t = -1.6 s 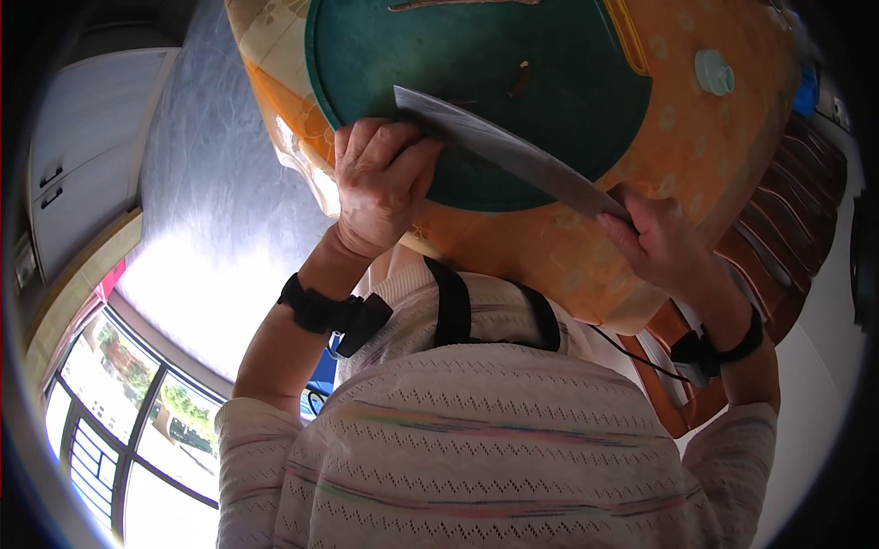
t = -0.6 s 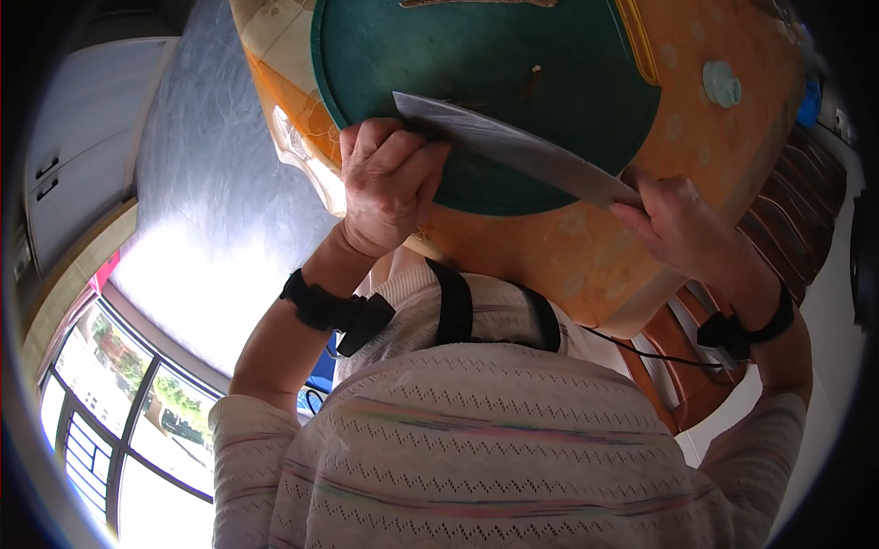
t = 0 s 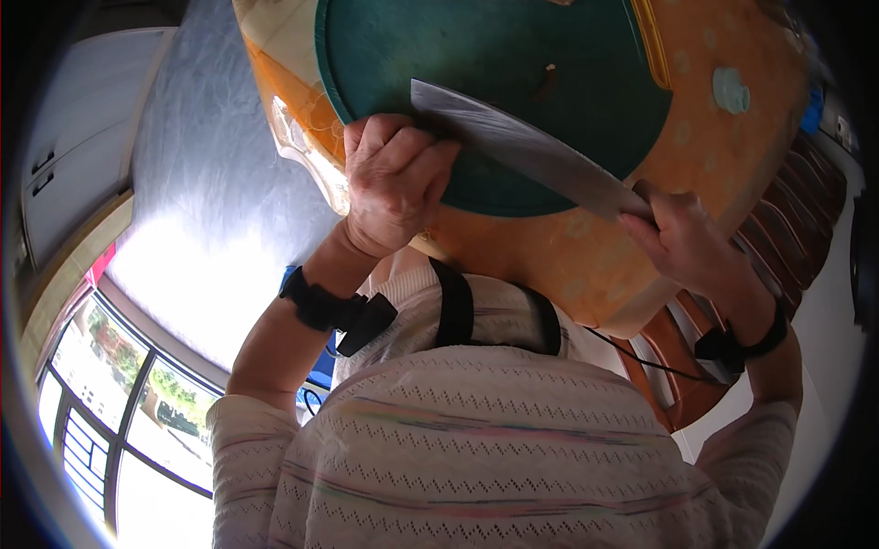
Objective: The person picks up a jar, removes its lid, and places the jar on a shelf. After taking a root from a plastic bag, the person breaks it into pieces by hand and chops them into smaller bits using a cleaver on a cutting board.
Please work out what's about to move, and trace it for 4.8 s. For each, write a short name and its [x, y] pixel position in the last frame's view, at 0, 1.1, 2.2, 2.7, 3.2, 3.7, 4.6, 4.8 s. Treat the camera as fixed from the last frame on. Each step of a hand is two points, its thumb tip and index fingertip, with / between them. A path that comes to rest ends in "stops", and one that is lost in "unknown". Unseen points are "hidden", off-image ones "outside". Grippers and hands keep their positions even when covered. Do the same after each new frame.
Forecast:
steel cleaver: [538, 155] [528, 158] [553, 183] [568, 202] [585, 173] [575, 161] [559, 162] [566, 160]
left hand: [440, 164]/[454, 146] [441, 156]/[456, 142] [460, 126]/[476, 114] [456, 88]/[478, 79] [467, 100]/[478, 87] [484, 105]/[488, 96] [494, 106]/[500, 97] [499, 114]/[504, 108]
right hand: [623, 220]/[639, 211] [605, 220]/[622, 216] [630, 268]/[640, 254] [627, 290]/[635, 275] [619, 279]/[625, 271] [599, 267]/[601, 262] [588, 265]/[593, 260] [590, 266]/[593, 262]

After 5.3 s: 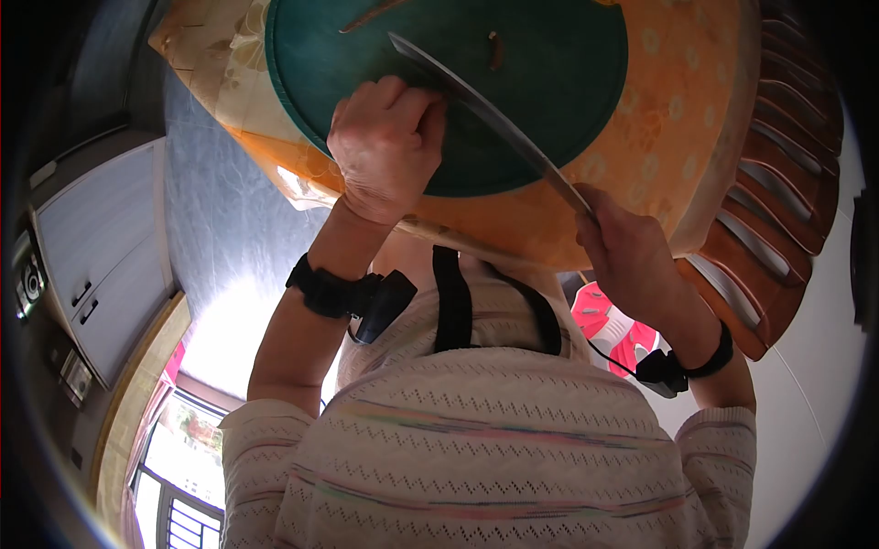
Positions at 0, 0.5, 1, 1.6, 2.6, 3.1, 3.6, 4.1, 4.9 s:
steel cleaver: [503, 125] [470, 135] [461, 137] [471, 131] [467, 146] [466, 144] [457, 126] [458, 140] [457, 128]
right hand: [582, 220]/[577, 203] [589, 235]/[570, 190] [582, 247]/[569, 196] [590, 243]/[576, 191] [599, 249]/[579, 194] [600, 243]/[579, 187] [585, 229]/[569, 185] [590, 238]/[572, 187] [591, 226]/[575, 185]

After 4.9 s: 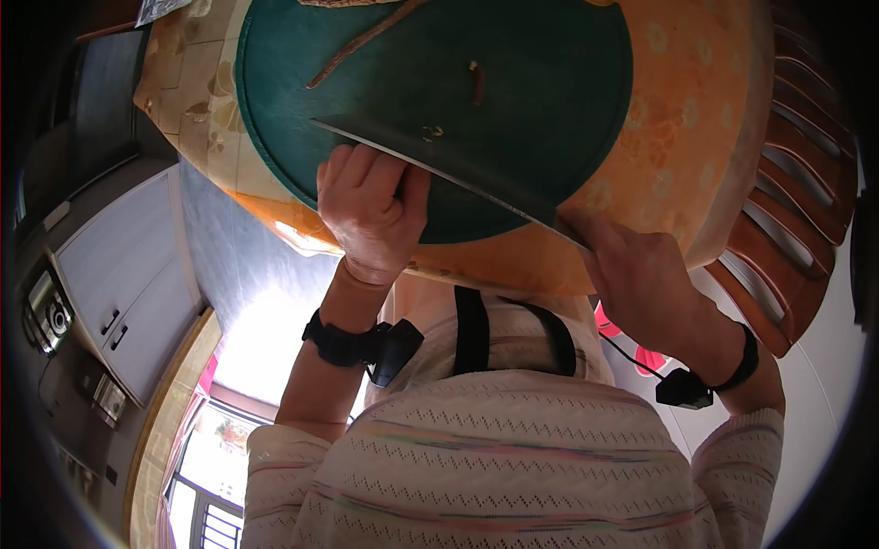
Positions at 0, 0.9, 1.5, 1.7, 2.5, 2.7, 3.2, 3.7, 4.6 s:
steel cleaver: [450, 167] [456, 165] [445, 167] [443, 157] [449, 170] [432, 162] [446, 158] [434, 162] [448, 169]
right hand: [594, 260]/[576, 220] [592, 251]/[573, 216] [590, 251]/[567, 210] [588, 238]/[569, 204] [594, 249]/[569, 209] [581, 243]/[557, 204] [582, 239]/[567, 207] [581, 243]/[558, 204] [587, 245]/[569, 213]

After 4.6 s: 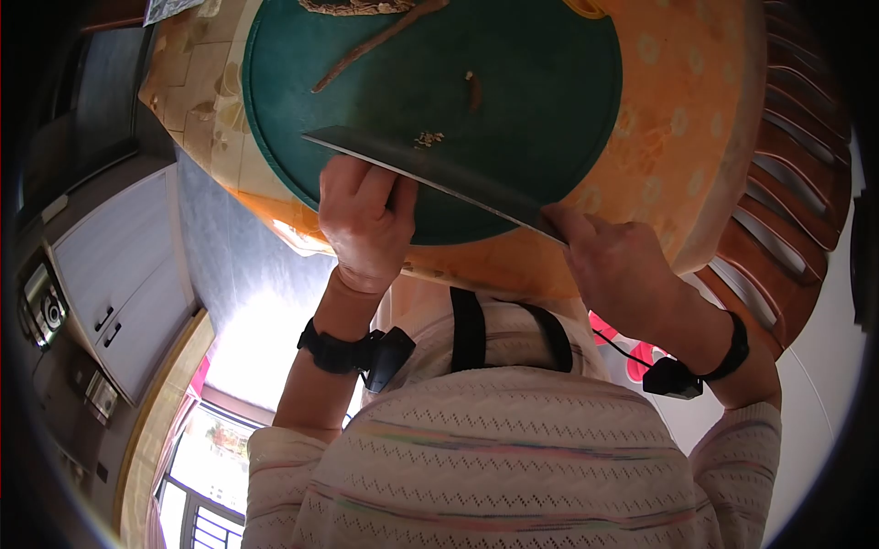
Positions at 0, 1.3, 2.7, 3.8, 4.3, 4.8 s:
steel cleaver: [439, 174] [441, 173] [439, 157] [439, 170] [413, 168] [441, 167]
right hand: [574, 249]/[556, 218] [578, 250]/[562, 213] [564, 233]/[549, 205] [567, 243]/[550, 213] [552, 235]/[529, 203] [565, 235]/[549, 210]

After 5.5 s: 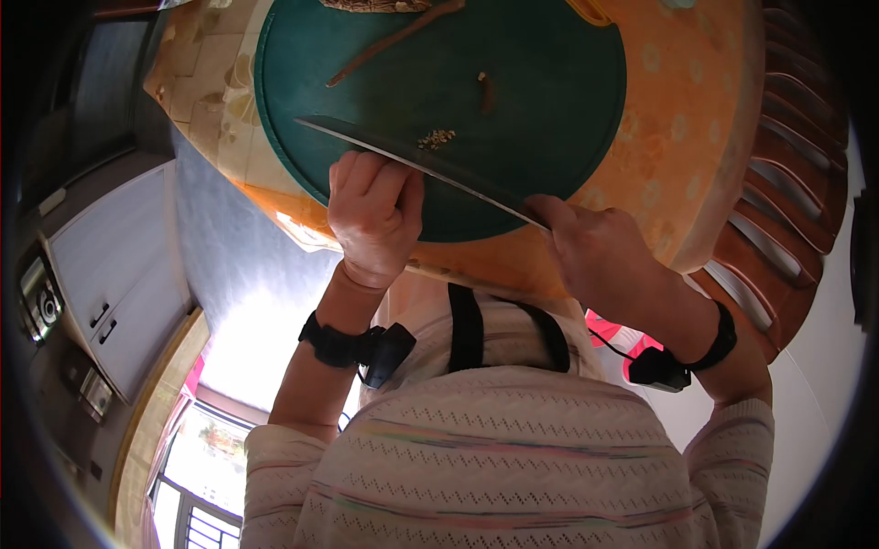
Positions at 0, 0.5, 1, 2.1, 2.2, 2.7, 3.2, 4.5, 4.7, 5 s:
steel cleaver: [426, 162] [439, 173] [418, 162] [429, 156] [427, 152] [446, 148] [438, 162] [425, 160] [436, 155] [436, 168]
right hand: [554, 236]/[540, 213] [565, 242]/[552, 217] [552, 232]/[533, 203] [545, 221]/[533, 200] [545, 218]/[533, 198] [562, 226]/[549, 204] [558, 230]/[548, 211] [549, 222]/[535, 202] [552, 224]/[539, 203] [558, 230]/[543, 211]

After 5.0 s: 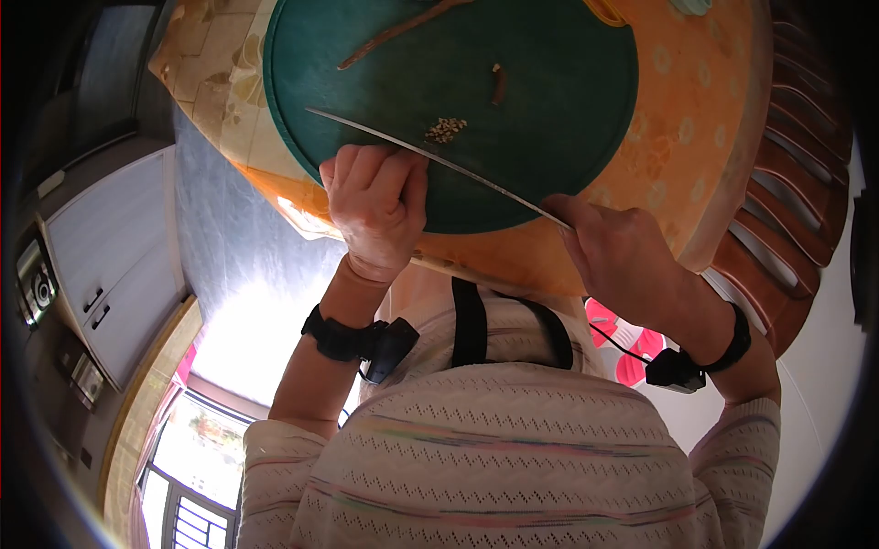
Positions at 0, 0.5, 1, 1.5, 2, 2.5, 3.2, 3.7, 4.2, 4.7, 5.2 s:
steel cleaver: [442, 159] [440, 144] [446, 159] [452, 144] [429, 148] [456, 149] [456, 139] [448, 148] [457, 139] [439, 137] [460, 139]
right hand: [568, 231]/[553, 210] [563, 219]/[548, 197] [571, 230]/[555, 207] [568, 220]/[553, 198] [554, 217]/[541, 198] [572, 229]/[566, 208] [563, 217]/[552, 196] [563, 222]/[548, 202] [561, 217]/[552, 200] [551, 216]/[542, 198] [562, 224]/[559, 211]

